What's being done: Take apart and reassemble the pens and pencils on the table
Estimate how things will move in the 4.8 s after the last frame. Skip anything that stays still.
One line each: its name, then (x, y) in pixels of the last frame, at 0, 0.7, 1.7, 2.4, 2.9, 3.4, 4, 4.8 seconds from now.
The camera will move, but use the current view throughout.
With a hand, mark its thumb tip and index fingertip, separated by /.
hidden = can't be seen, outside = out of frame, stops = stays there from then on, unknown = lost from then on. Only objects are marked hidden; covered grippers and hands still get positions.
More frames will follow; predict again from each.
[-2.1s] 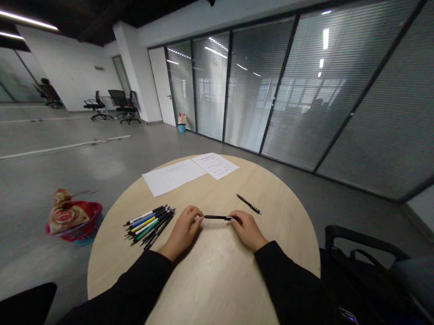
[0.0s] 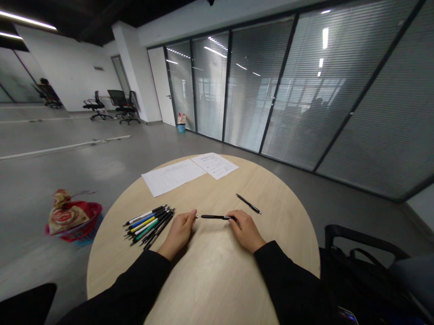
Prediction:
black pen: (217, 218) (215, 219) (217, 218) (217, 218) (218, 218) (216, 218) (215, 219) (207, 224)
left hand: (197, 210)/(189, 225) (201, 211)/(191, 228) (205, 222)/(204, 213) (205, 218)/(203, 221) (204, 217)/(203, 214) (204, 217)/(201, 220) (201, 213)/(198, 214) (210, 223)/(211, 223)
right hand: (230, 219)/(225, 220) (229, 221)/(224, 221) (231, 220)/(226, 220) (231, 220)/(226, 220) (231, 220)/(226, 219) (230, 221)/(225, 221) (228, 222)/(223, 222) (208, 247)/(206, 249)

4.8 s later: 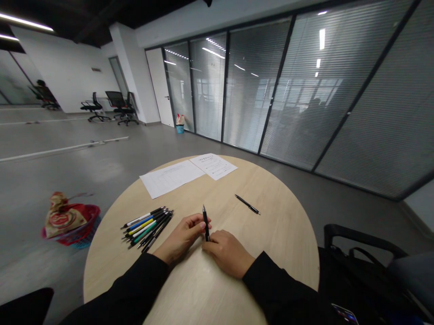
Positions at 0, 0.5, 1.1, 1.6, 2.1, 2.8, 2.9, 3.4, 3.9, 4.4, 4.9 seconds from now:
black pen: (206, 226) (206, 226) (207, 226) (208, 227) (207, 226) (242, 209) (243, 208) (241, 207) (245, 209) stops
black pen: (155, 235) (155, 235) (155, 235) (155, 235) (155, 235) (155, 235) (155, 235) (142, 245) (153, 237) (209, 229) (217, 221)
left hand: (208, 225)/(210, 224) (209, 224)/(211, 222) (210, 223)/(211, 222) (210, 224)/(212, 223) (209, 223)/(207, 226) (187, 219)/(185, 219) (182, 218)/(180, 216) (171, 217)/(175, 216) (192, 221)/(191, 223) (208, 229)/(210, 231) (206, 221)/(201, 221)
right hand: (207, 249)/(205, 251) (206, 250)/(204, 252) (206, 252)/(203, 252) (207, 254)/(202, 251) (209, 246)/(204, 240) (249, 211)/(245, 212) (249, 210)/(245, 210) (240, 213)/(238, 208) (226, 226)/(223, 226) (220, 228)/(215, 212) (225, 222)/(222, 220)

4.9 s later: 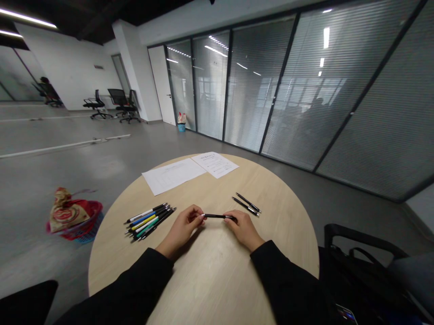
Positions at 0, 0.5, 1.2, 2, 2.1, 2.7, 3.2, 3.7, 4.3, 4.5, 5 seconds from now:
left hand: (207, 217)/(203, 217) (202, 215)/(198, 214) (204, 216)/(199, 216) (204, 216)/(199, 226) (204, 217)/(199, 226) (201, 212)/(201, 223) (202, 213)/(198, 224) (203, 214)/(200, 219) (203, 215)/(201, 218) (202, 213)/(199, 222) (204, 216)/(204, 215)

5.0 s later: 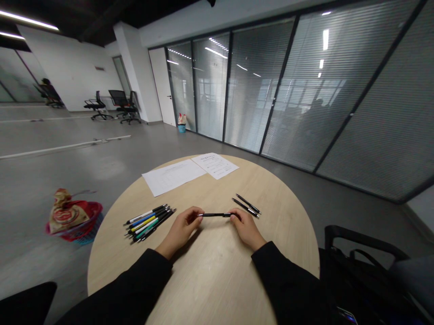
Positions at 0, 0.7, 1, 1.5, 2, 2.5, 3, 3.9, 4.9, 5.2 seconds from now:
black pen: (218, 215) (219, 212) (219, 212) (219, 213) (219, 215) (224, 208) (220, 214) (222, 211) stops
thin ink refill: hidden hidden hidden hidden (201, 215) (189, 201) (197, 209) (210, 218) (214, 219) (214, 219)
small metal pen tip: hidden (197, 210) (198, 215) (198, 217) (198, 219) stops
left hand: (204, 217)/(204, 216) (198, 213)/(198, 212) (198, 219)/(199, 218) (199, 220)/(201, 218) (200, 215)/(200, 220) (179, 202)/(180, 205) (190, 209)/(190, 212) (201, 214)/(200, 219) (192, 215)/(193, 218) (187, 216)/(193, 217)

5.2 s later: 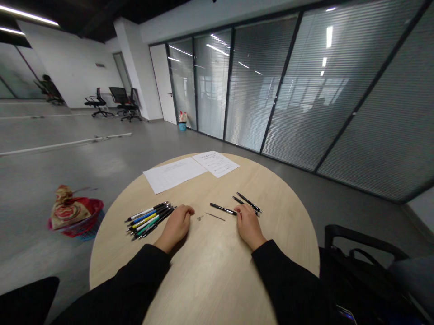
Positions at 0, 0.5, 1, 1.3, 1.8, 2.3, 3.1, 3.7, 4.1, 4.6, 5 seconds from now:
thin ink refill: (215, 217) (215, 217) (218, 220) (218, 227) (200, 203) (202, 205) (202, 206) (202, 210) (205, 205) hidden hidden
left hand: (188, 213)/(193, 215) (202, 216)/(205, 210) (210, 221)/(213, 222) (211, 223)/(211, 227) (193, 210)/(197, 208) (194, 212)/(198, 210) (195, 211)/(198, 211) (195, 209)/(199, 211) (197, 212)/(197, 197) (200, 216)/(200, 220) (197, 214)/(199, 219)
right hand: (240, 212)/(233, 213) (236, 215)/(231, 213) (236, 218)/(233, 217) (237, 218)/(234, 218) (241, 211)/(236, 208) (240, 210)/(235, 208) (240, 211)/(235, 209) (236, 213)/(230, 213) (231, 218)/(225, 217) (233, 216)/(229, 214) (234, 214)/(229, 212)

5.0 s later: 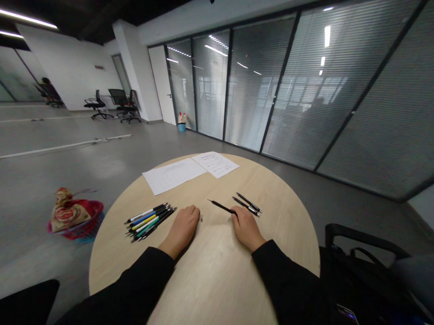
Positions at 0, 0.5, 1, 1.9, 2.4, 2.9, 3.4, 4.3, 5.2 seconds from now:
black pen: (224, 208) (223, 213) (221, 213) (219, 215) (223, 210) (224, 209) (220, 214) stops
small metal pen tip: (201, 220) (201, 220) (201, 220) (203, 219) (204, 219) (202, 215) (201, 211) (202, 214) hidden
left hand: (197, 215)/(198, 220) (196, 212)/(199, 213) (198, 213)/(200, 214) (202, 214)/(203, 218) (203, 220)/(207, 219) (202, 217)/(204, 217) (201, 210)/(199, 219) (203, 213)/(200, 221) (194, 214)/(199, 210)

